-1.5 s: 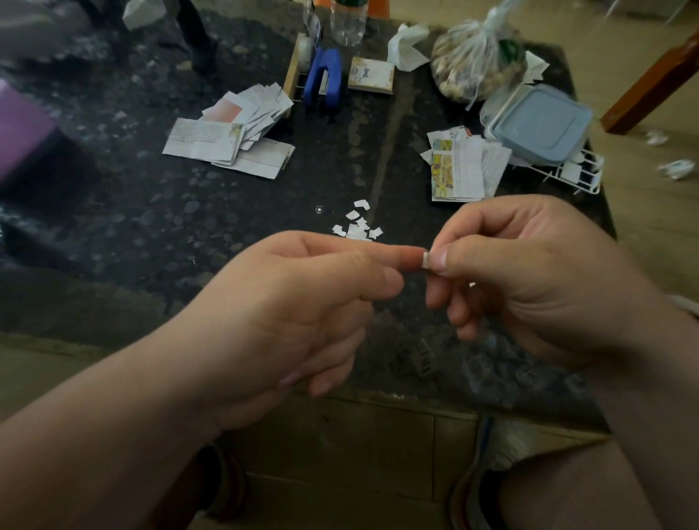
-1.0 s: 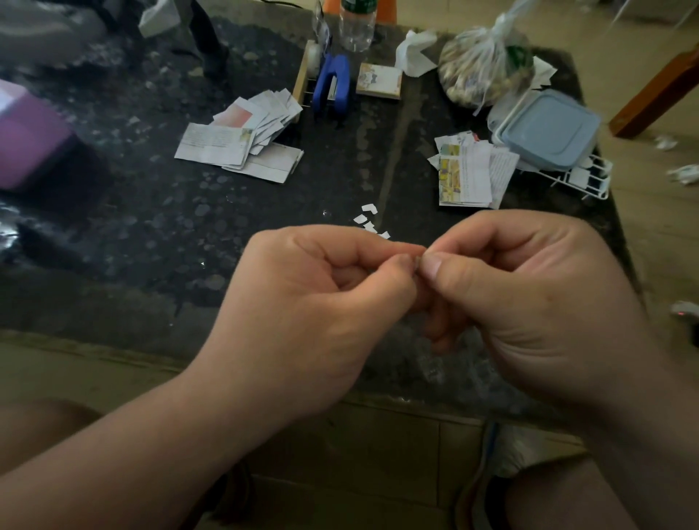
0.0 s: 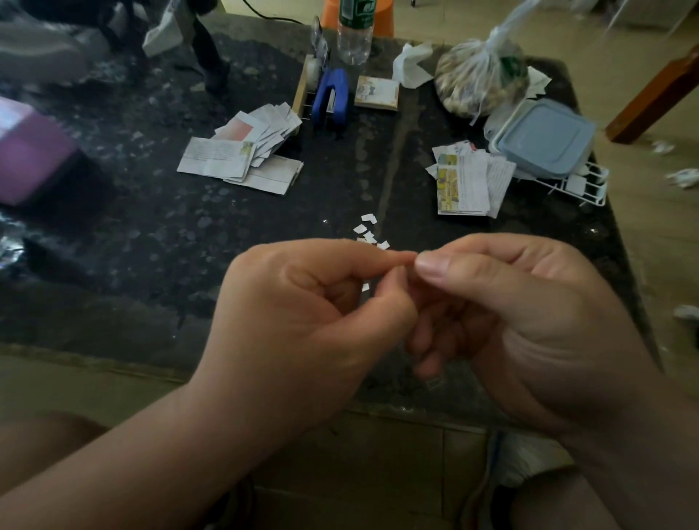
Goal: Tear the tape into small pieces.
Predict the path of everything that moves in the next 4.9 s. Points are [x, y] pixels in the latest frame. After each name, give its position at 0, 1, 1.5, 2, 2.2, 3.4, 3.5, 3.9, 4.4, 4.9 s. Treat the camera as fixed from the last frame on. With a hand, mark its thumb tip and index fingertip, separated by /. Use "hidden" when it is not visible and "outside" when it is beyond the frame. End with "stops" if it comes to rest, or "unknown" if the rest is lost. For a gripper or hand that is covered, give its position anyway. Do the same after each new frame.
small white tape piece: hidden [416, 263] [411, 254] [406, 246] [425, 248] [421, 271] [422, 271] [417, 270] [410, 270] [411, 262]
left hand: [406, 272]/[433, 271] [398, 244]/[396, 305] [424, 286]/[437, 276] [398, 230]/[426, 257] [418, 252]/[431, 264] [440, 301]/[462, 294] [438, 287]/[446, 305] [409, 289]/[432, 298] [407, 281]/[436, 279] [405, 272]/[436, 262]
right hand: [419, 272]/[396, 290] [421, 281]/[413, 287] [440, 276]/[428, 279] [427, 267]/[417, 274] [427, 260]/[427, 261] [420, 285]/[393, 260] [418, 286]/[389, 268] [402, 285]/[387, 271] [401, 284]/[382, 254] [422, 270]/[406, 279]

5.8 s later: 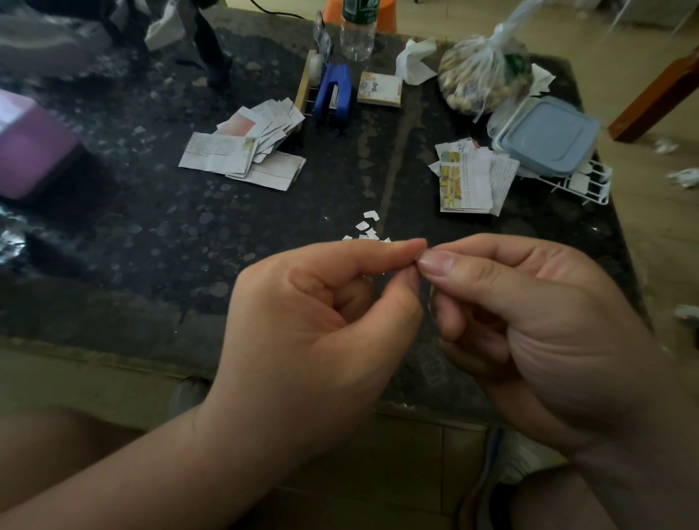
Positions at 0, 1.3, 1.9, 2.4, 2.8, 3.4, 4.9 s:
small white tape piece: hidden hidden [418, 278] [421, 249] [428, 249] [433, 252] hidden
left hand: [433, 282]/[447, 262] [412, 294]/[428, 298] [421, 297]/[437, 296] [373, 281]/[438, 242] [382, 282]/[441, 232] [382, 284]/[447, 224] [380, 286]/[449, 233]
right hand: [426, 267]/[410, 278] [413, 288]/[398, 280] [414, 288]/[405, 280] [422, 249]/[419, 275] [435, 253]/[417, 274] [447, 259]/[419, 267] [451, 260]/[419, 269]

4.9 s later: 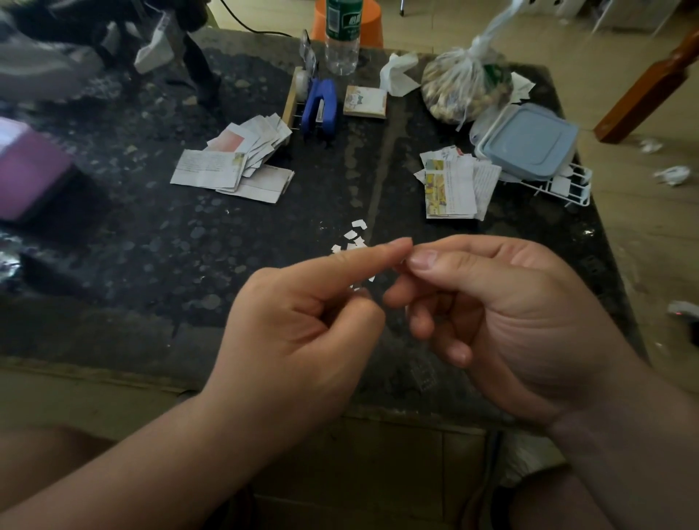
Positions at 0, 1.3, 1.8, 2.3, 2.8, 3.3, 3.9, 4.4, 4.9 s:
small white tape piece: hidden [414, 267] [411, 262] [412, 262] [399, 262] [389, 253] [393, 253] stops
left hand: [358, 294]/[419, 241] [396, 309]/[427, 243] [410, 294]/[433, 253] [417, 284]/[425, 248] [385, 258]/[403, 274] [391, 267]/[406, 278] [400, 263]/[407, 252] [398, 284]/[425, 252] [402, 277]/[421, 281]
right hand: [419, 267]/[390, 276] [419, 269]/[418, 289] [417, 265]/[412, 280] [421, 267]/[408, 283] [407, 272]/[400, 267] [405, 265]/[390, 251] [394, 264]/[395, 267] [387, 277]/[395, 284] [373, 294]/[390, 292]

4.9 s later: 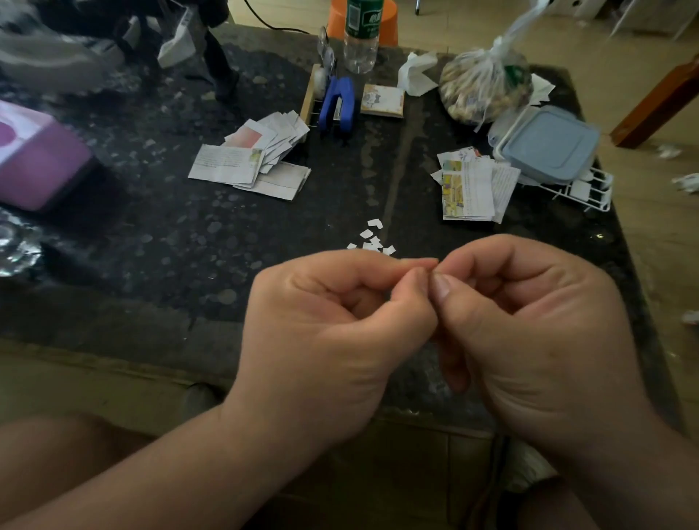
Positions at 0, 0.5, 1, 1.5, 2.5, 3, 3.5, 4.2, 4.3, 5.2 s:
small white tape piece: [429, 257] [432, 258] [442, 259] [439, 258] [431, 275] [428, 283] [425, 275] [424, 270] [418, 270] [411, 263]
left hand: [438, 279]/[456, 284] [437, 259]/[445, 285] [411, 251]/[444, 269] [432, 281]/[447, 278] [420, 267]/[438, 280] [424, 267]/[432, 292] [382, 227]/[386, 289] [413, 288]/[424, 268] [415, 294]/[420, 266] [404, 283]/[416, 267]
right hand: [407, 295]/[425, 294] [428, 274]/[427, 281] [447, 272]/[447, 282] [435, 282]/[446, 284] [431, 271]/[417, 287] [436, 285]/[427, 300] [440, 273]/[426, 282] [438, 274]/[428, 278] [432, 279]/[420, 275] [418, 270]/[409, 282]

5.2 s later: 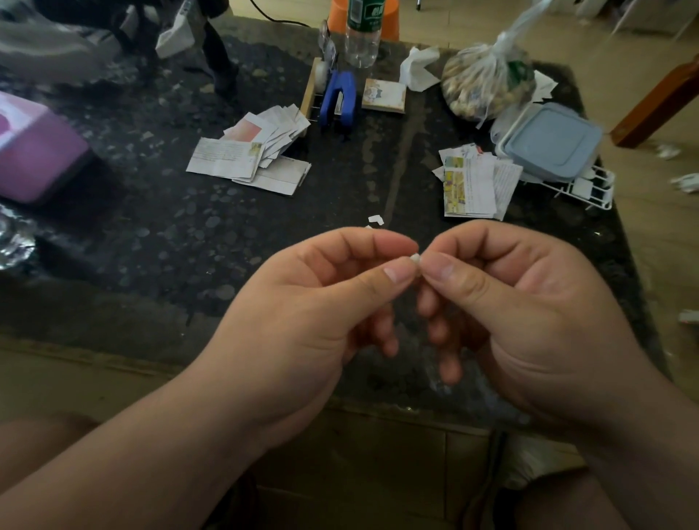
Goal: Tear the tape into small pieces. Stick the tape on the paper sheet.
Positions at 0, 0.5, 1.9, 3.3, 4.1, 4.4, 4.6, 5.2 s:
small white tape piece: [416, 258] [419, 240] [379, 192] [405, 192] [392, 205] stops
printed paper sheet: [223, 157] [223, 157] [244, 153] [247, 173] [252, 208] [266, 211] [267, 211] [246, 175]
left hand: [408, 278]/[420, 262] [365, 224]/[354, 245] [244, 161]/[233, 169] [207, 161]/[219, 158] [228, 183]/[199, 148] [257, 228]/[260, 207] [256, 228]/[259, 206] [240, 183]/[236, 185]
right hand: [424, 265]/[414, 277] [441, 250]/[426, 265] [384, 189]/[379, 200] [414, 190]/[404, 203] [400, 202]/[393, 215] stops

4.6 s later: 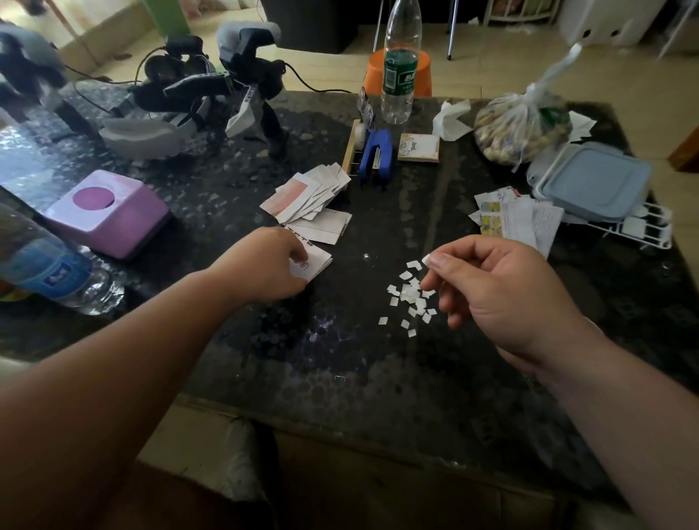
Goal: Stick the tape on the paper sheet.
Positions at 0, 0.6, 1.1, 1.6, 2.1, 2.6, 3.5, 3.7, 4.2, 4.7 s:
small white tape piece: [427, 259] [430, 257] [440, 256] [445, 267] [450, 278] [454, 287] [469, 273] [466, 281] [456, 296] hidden
printed paper sheet: [312, 260] [296, 230] [351, 314] [327, 281] [341, 350] [407, 386] [417, 392] stops
paper sheet with black edge marks: hidden [308, 264] [366, 394] [361, 381] [347, 291] [347, 291] [347, 291] [347, 291] hidden hidden
left hand: [303, 277]/[306, 256] [290, 238]/[287, 240] [322, 297]/[330, 283] [301, 278]/[307, 275] [329, 332]/[324, 336] [393, 367]/[383, 362] [388, 237]/[448, 267] [372, 235]/[429, 261] [379, 245]/[428, 263] [400, 261]/[439, 261]
right hand: [435, 258]/[428, 269] [437, 255]/[430, 266] [448, 254]/[441, 265] [381, 375]/[378, 387] [403, 306]/[396, 306] [459, 283]/[453, 292] [485, 278]/[475, 277] [480, 286]/[474, 284] [472, 300]/[463, 292] [465, 309]/[461, 287]

